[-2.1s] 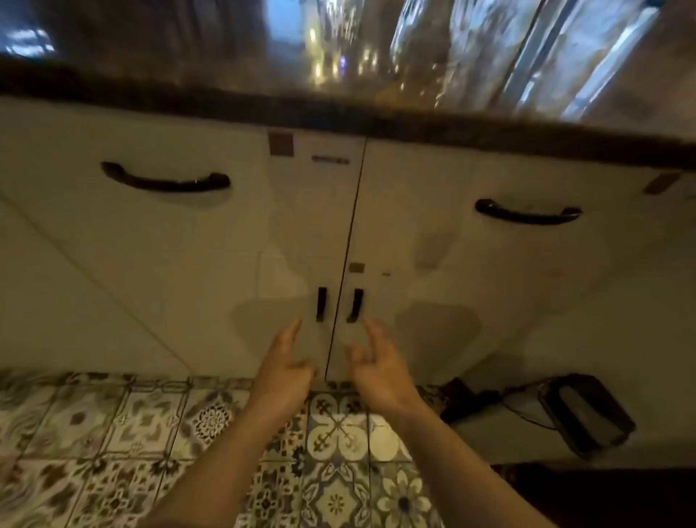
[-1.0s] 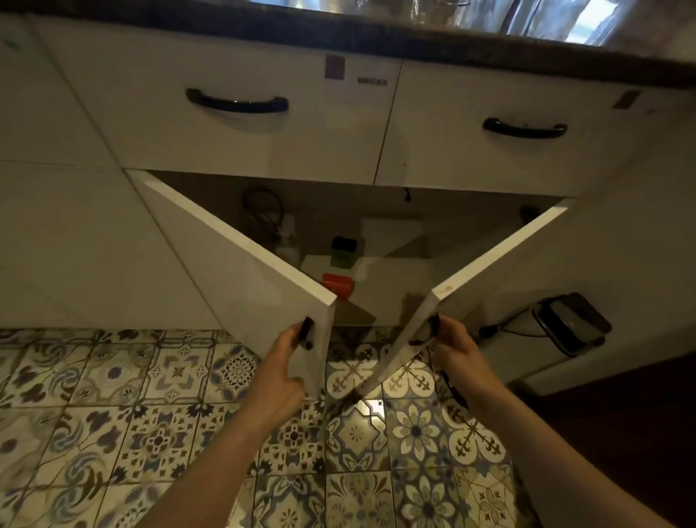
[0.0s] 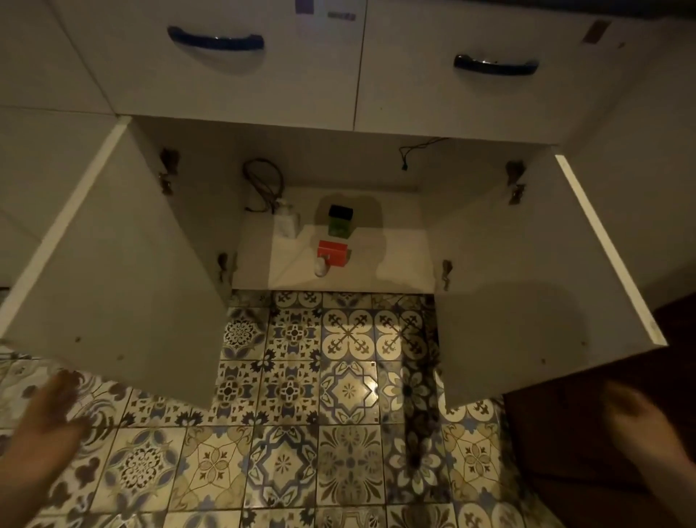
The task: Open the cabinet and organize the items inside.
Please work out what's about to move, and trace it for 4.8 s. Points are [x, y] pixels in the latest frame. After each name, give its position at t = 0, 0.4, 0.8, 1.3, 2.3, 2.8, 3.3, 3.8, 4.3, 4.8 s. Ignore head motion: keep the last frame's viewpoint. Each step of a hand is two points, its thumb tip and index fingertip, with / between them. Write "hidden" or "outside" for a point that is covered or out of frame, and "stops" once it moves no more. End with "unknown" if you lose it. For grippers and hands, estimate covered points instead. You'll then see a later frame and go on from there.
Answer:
small white pill bottle: [321, 267] [321, 267] [321, 267] [321, 267] [309, 259] [253, 222] [251, 220] [249, 214] stops
red cardboard box: [333, 253] [333, 253] [333, 253] [333, 253] [326, 251] [267, 249] [247, 244] [253, 240] stops
white pump bottle: [285, 220] [285, 220] [285, 220] [285, 220] [285, 220] [285, 220] [285, 220] [285, 220] [288, 216] [277, 245]
green tin with black lid: [340, 221] [340, 221] [340, 221] [340, 221] [340, 221] [340, 221] [340, 221] [340, 221] [341, 221] [309, 219]
left hand: [85, 437]/[76, 400] [325, 379]/[310, 345] [349, 287]/[331, 238] [332, 272]/[323, 241] [319, 262]/[312, 255] [253, 224]/[252, 218] [249, 215]/[254, 205] [263, 207]/[259, 191] [299, 224]/[278, 210] [289, 255]/[267, 237]
right hand: [609, 424]/[607, 397] [374, 389]/[374, 354] [377, 292]/[380, 245] [357, 269]/[358, 240] [322, 255]/[324, 242] [269, 255]/[266, 232] [253, 248]/[252, 233] [282, 232]/[285, 225] [346, 230]/[349, 207] [311, 223]/[314, 208]

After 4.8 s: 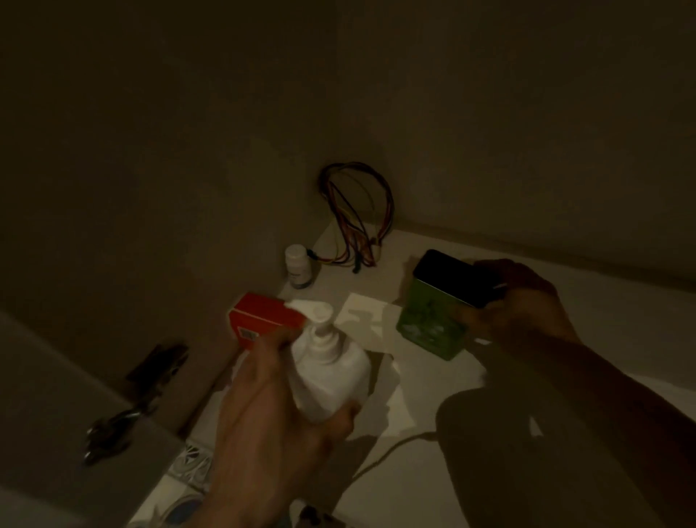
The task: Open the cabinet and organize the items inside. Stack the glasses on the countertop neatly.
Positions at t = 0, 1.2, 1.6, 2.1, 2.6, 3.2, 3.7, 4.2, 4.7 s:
white pump bottle: [328, 370] [246, 338] [247, 340] [240, 348] [240, 348] [240, 348] [240, 348] [240, 348] hidden
green tin with black lid: [446, 303] [289, 273] [286, 273] [285, 278] [285, 278] [285, 278] [285, 278] [285, 278] hidden
left hand: [361, 421]/[305, 330] [313, 373]/[275, 317] [257, 387]/[203, 346] [384, 431]/[365, 382] [518, 426]/[474, 344] [556, 423]/[512, 350] unknown
right hand: [451, 316]/[469, 276] [280, 289]/[306, 276] [278, 285]/[300, 260] [395, 339]/[412, 317] [530, 413]/[553, 368] [565, 420]/[584, 378] unknown

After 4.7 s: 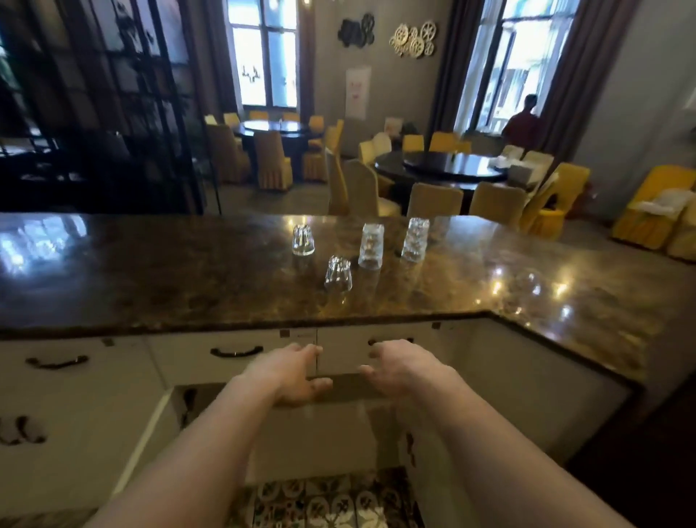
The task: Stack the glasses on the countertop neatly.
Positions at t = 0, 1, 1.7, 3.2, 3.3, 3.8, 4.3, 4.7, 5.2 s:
short clear glass: [338, 275] [338, 275] [341, 247] stops
tall textured glass: [371, 246] [371, 246] [380, 236] [378, 226] stops
left hand: [333, 380]/[324, 341] [340, 270]/[335, 230] [350, 257]/[342, 245] [356, 255]/[341, 232] [356, 253]/[336, 227] [317, 249]/[320, 223] [314, 235]/[305, 221] [326, 235]/[305, 224] [323, 253]/[303, 235]
right hand: [359, 366]/[371, 356] [369, 258]/[375, 234] [369, 245]/[369, 236] [369, 243]/[382, 229] [376, 245]/[389, 231] [409, 240]/[396, 223] [417, 238]/[419, 227] [411, 236]/[429, 226] [410, 245]/[426, 234]

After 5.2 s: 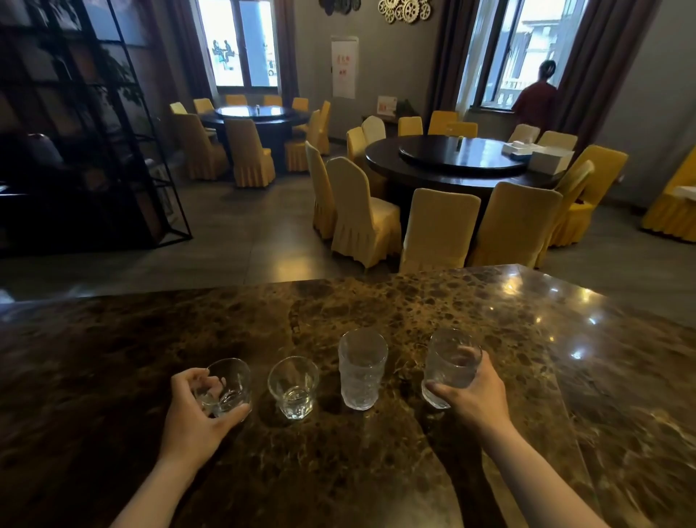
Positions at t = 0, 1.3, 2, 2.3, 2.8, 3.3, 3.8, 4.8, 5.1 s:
short clear glass: [294, 388] [286, 393] [258, 381] [260, 378] stops
short clear glass: [224, 389] [243, 392] [284, 454] [284, 450] [280, 456] [275, 463] stops
tall textured glass: [449, 368] [442, 366] [442, 366] [442, 366] [442, 366] [446, 381] [387, 455] [366, 473] [366, 473]
left hand: [250, 415]/[210, 376] [254, 408]/[251, 351] [291, 484]/[291, 403] [294, 482]/[294, 401] [380, 367]/[368, 300] [373, 380]/[381, 325] [371, 377]/[378, 323] [294, 390]/[285, 330] [257, 485]/[237, 380]
right hand: [427, 385]/[456, 352] [291, 407]/[271, 359] [262, 400]/[245, 348] [258, 400]/[246, 347] [397, 336]/[399, 282] [440, 388]/[427, 336] [382, 470]/[359, 397] [327, 388]/[324, 335] [269, 381]/[243, 334]

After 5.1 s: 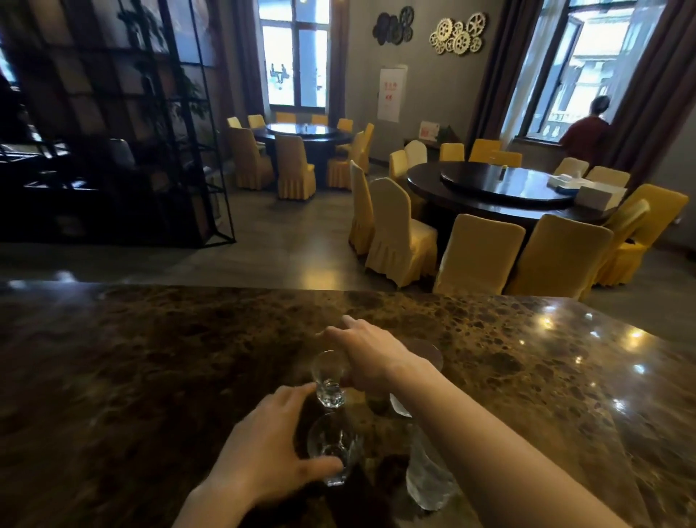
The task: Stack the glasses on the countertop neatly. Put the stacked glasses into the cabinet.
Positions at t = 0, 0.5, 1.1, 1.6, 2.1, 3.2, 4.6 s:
short clear glass: [331, 379] [328, 381] [325, 381] [308, 400] outside outside hidden
short clear glass: [334, 447] [346, 444] [347, 447] [316, 483] outside outside hidden
left hand: [343, 463]/[320, 371] [366, 475]/[351, 393] [352, 473]/[346, 401] outside/[320, 437] outside outside unknown
right hand: [342, 377]/[321, 332] [341, 393]/[307, 356] [332, 390]/[305, 357] [318, 418]/[290, 365] outside/[338, 517] outside unknown

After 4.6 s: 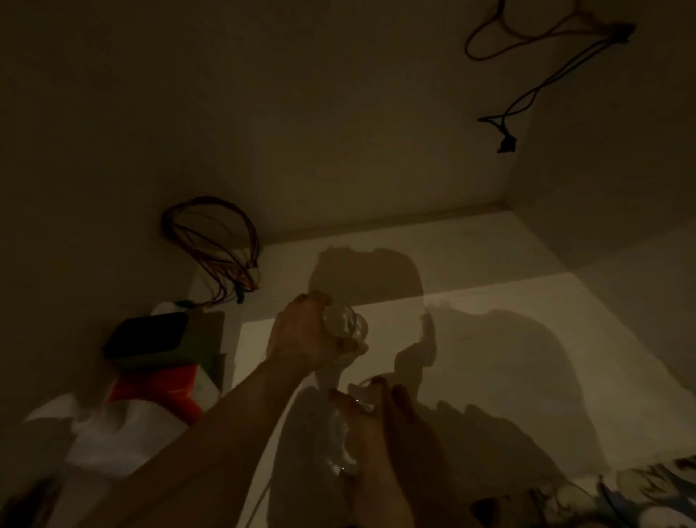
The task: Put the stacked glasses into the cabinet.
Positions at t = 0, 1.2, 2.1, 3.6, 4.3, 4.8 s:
short clear glass: hidden [328, 400] [349, 395] hidden hidden hidden

